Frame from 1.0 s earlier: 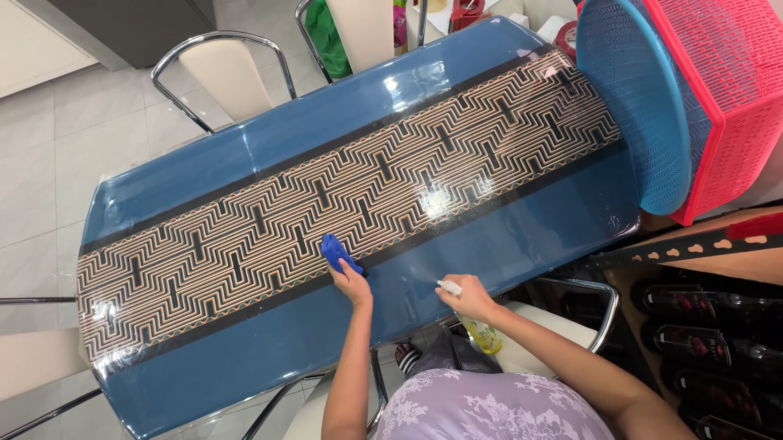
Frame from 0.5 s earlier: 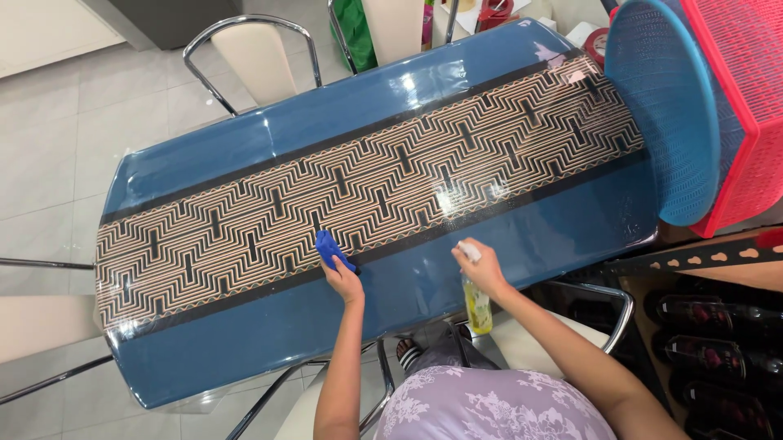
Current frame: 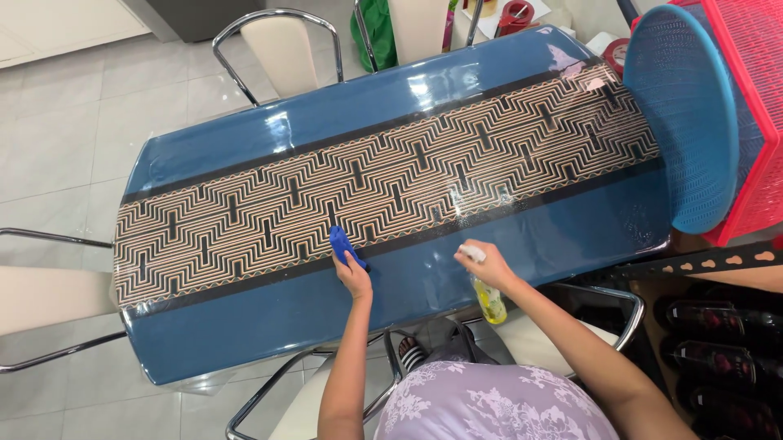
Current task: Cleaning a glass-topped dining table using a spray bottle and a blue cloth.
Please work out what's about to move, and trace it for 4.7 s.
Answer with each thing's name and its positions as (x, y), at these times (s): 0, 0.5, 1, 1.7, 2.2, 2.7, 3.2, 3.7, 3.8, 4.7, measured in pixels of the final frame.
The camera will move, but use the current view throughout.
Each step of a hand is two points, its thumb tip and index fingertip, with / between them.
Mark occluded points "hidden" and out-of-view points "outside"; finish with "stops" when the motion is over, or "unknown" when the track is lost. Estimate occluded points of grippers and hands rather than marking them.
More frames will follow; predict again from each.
blue cloth: (344, 248) (338, 260) (338, 264) (342, 245) (380, 226) (440, 213) (466, 221) (477, 220) (481, 219) (626, 195)
spray bottle with yellow liquid: (485, 286) (486, 303) (478, 310) (463, 290) (505, 295) (533, 193) (522, 168) (513, 173) stops
left hand: (345, 251)/(338, 243) (338, 264)/(329, 255) (341, 270)/(332, 261) (344, 250)/(337, 240) (380, 231)/(375, 222) (436, 215)/(435, 204) (458, 217)/(461, 212) (467, 214)/(472, 210) (471, 213)/(476, 208) (516, 233)/(520, 221)
right hand: (457, 253)/(460, 255) (448, 288)/(449, 284) (443, 295)/(446, 295) (428, 265)/(441, 269) (480, 257)/(488, 261) (533, 167)/(540, 160) (517, 150)/(535, 127) (507, 158)/(527, 136) (505, 173)/(536, 139) (602, 210)/(618, 198)

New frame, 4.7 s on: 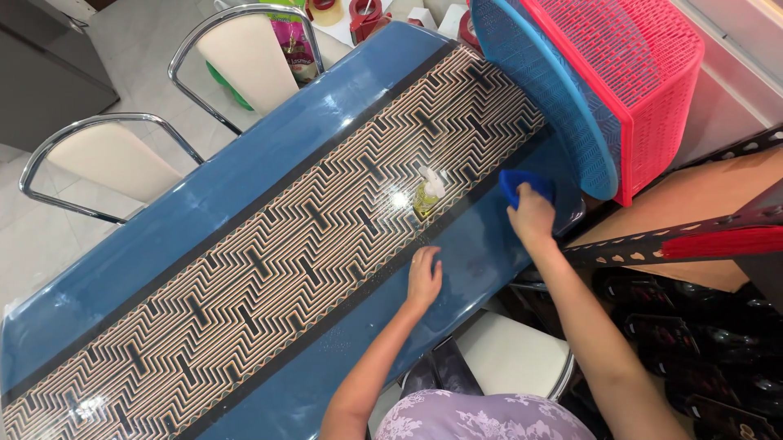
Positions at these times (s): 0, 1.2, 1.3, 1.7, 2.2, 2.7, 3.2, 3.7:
blue cloth: (524, 187) (471, 207) (459, 218) (363, 292) (463, 276) (374, 310) (363, 314) (385, 246)
left hand: (438, 262)/(438, 248) (380, 316)/(366, 297) (380, 317)/(367, 298) (370, 324)/(356, 304) (363, 336)/(347, 320) (324, 359)/(306, 347) (320, 374)/(302, 360) (342, 347)/(327, 330)
right hand: (508, 208)/(519, 192) (463, 213)/(481, 200) (444, 228)/(477, 202) (380, 300)/(365, 282) (466, 290)/(460, 265) (390, 323)/(380, 303) (379, 332)/(360, 315) (386, 259)/(389, 245)

